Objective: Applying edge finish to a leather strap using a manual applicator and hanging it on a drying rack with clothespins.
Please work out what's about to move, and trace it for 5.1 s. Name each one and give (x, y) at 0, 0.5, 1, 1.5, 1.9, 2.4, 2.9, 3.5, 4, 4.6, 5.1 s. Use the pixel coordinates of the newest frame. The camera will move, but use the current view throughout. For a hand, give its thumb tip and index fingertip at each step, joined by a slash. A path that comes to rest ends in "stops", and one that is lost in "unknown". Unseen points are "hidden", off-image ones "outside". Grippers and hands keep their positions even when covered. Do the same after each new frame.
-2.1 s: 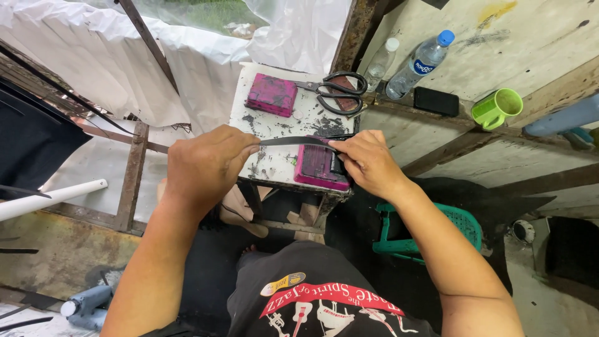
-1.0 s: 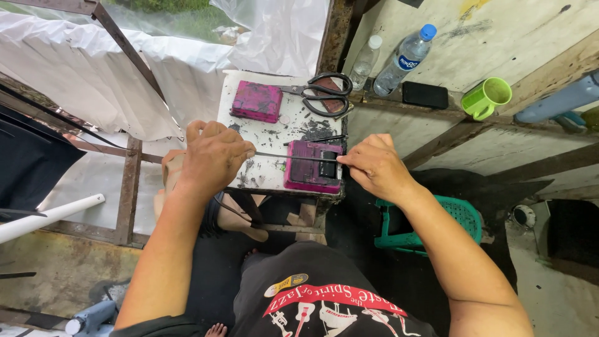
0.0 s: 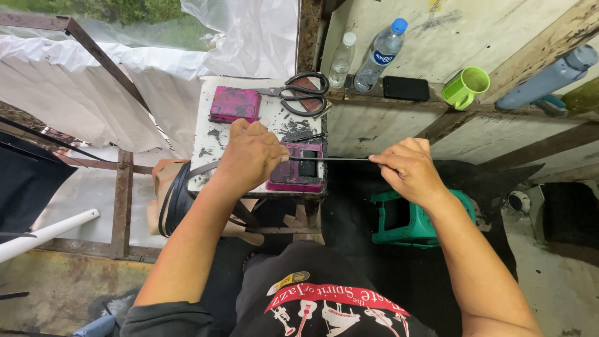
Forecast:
black leather strap: (314, 159) (334, 160) (332, 158) (287, 157) (267, 159) (285, 159) (319, 160) (340, 161) (337, 164) (276, 157) (288, 157)
left hand: (287, 157)/(283, 156) (307, 160)/(303, 157) (318, 156)/(323, 154) (257, 160)/(266, 152) (221, 161)/(224, 158) (246, 158)/(245, 155) (282, 160)/(278, 157) (308, 161)/(305, 158) (315, 156)/(320, 156) (231, 157)/(236, 153) (248, 155)/(246, 152)
right hand: (381, 163)/(374, 164) (401, 163)/(394, 163) (355, 159)/(348, 160) (340, 157)/(333, 161) (326, 158)/(314, 160) (342, 160)/(332, 162) (376, 165)/(366, 165) (398, 165)/(388, 166) (373, 162)/(356, 159) (330, 158)/(317, 158) (338, 160)/(326, 159)

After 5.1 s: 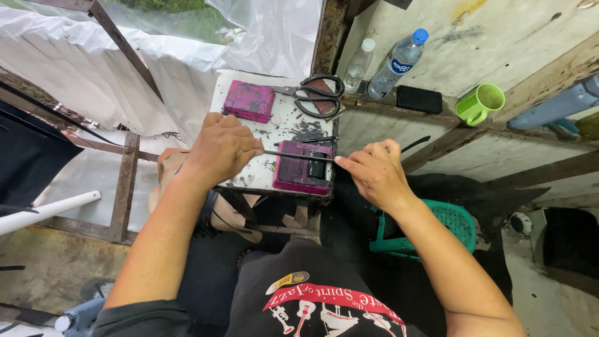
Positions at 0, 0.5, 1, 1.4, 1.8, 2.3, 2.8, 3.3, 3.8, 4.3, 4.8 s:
black leather strap: (299, 156) (330, 160) (354, 164) (359, 165) (345, 165) (300, 155) (286, 158) (289, 159) (286, 156) (278, 156) (305, 159)
left hand: (260, 151)/(258, 148) (293, 155)/(290, 152) (317, 160)/(313, 158) (325, 158)/(326, 160) (318, 161)/(323, 161) (237, 158)/(247, 150) (229, 154)/(233, 151) (234, 154)/(236, 150) (230, 148)/(231, 145) (222, 150)/(223, 146) (253, 151)/(254, 148)
right hand: (349, 164)/(337, 161) (382, 169)/(370, 166) (405, 173)/(392, 169) (406, 168)/(390, 164) (374, 163)/(361, 160) (368, 155)/(353, 156) (354, 166)/(342, 162) (356, 167)/(342, 165) (353, 164)/(342, 163) (342, 163)/(331, 163) (370, 168)/(358, 167)

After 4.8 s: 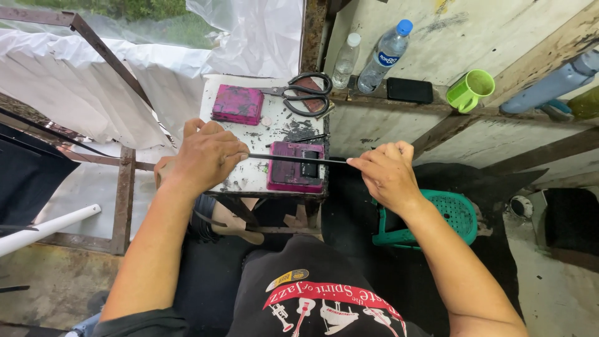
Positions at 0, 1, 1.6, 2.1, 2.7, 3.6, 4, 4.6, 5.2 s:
black leather strap: (298, 159) (355, 163) (368, 151) (355, 162) (292, 164) (286, 156) (309, 158) (352, 159) (364, 157)
left hand: (245, 154)/(246, 151) (305, 161)/(304, 158) (317, 149)/(321, 151) (321, 159)/(325, 160) (228, 169)/(234, 165) (232, 153)/(233, 148) (256, 154)/(255, 151) (300, 159)/(300, 156) (318, 148)/(320, 146)
right hand: (363, 163)/(351, 163) (416, 168)/(405, 167) (426, 165)/(413, 163) (385, 159)/(368, 155) (358, 159)/(343, 157) (348, 162)/(337, 160) (371, 163)/(360, 161) (413, 167)/(401, 163) (420, 161)/(404, 157)

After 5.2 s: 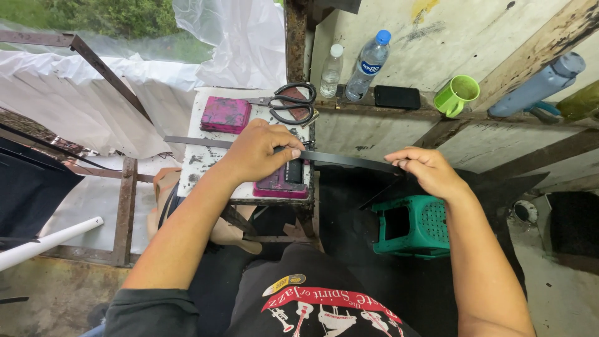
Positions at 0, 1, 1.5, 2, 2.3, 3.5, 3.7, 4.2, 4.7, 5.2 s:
black leather strap: (346, 160) (269, 160) (278, 163) (315, 164) (330, 165) (322, 163) (298, 158) (266, 161) (280, 164) (312, 165)
left hand: (299, 152)/(301, 151) (218, 158)/(220, 154) (230, 162)/(231, 157) (266, 161)/(265, 158) (283, 163)/(281, 162) (291, 157)/(294, 153) (254, 155)/(255, 147) (204, 159)/(204, 156) (219, 161)/(220, 157) (255, 161)/(251, 159)
right hand: (402, 164)/(387, 160) (331, 165)/(318, 162) (339, 166)/(324, 163) (373, 169)/(361, 166) (388, 171)/(376, 168) (350, 166)/(339, 162) (347, 163)/(335, 159) (335, 167)/(324, 164) (346, 168)/(334, 165) (378, 172)/(366, 169)

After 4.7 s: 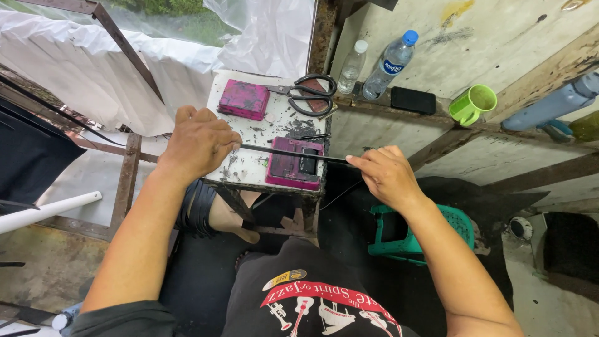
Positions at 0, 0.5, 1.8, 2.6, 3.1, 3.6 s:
black leather strap: (296, 154) (328, 159) (376, 170) (328, 158) (334, 162) (370, 168)
left hand: (235, 145)/(236, 142) (271, 149)/(268, 147) (333, 158)/(332, 159) (270, 148)/(269, 146) (279, 153)/(279, 150) (308, 157)/(310, 157)
right hand: (361, 165)/(350, 161) (392, 172)/(381, 168) (421, 175)/(405, 176) (377, 169)/(371, 164) (384, 169)/(379, 169) (417, 177)/(412, 177)

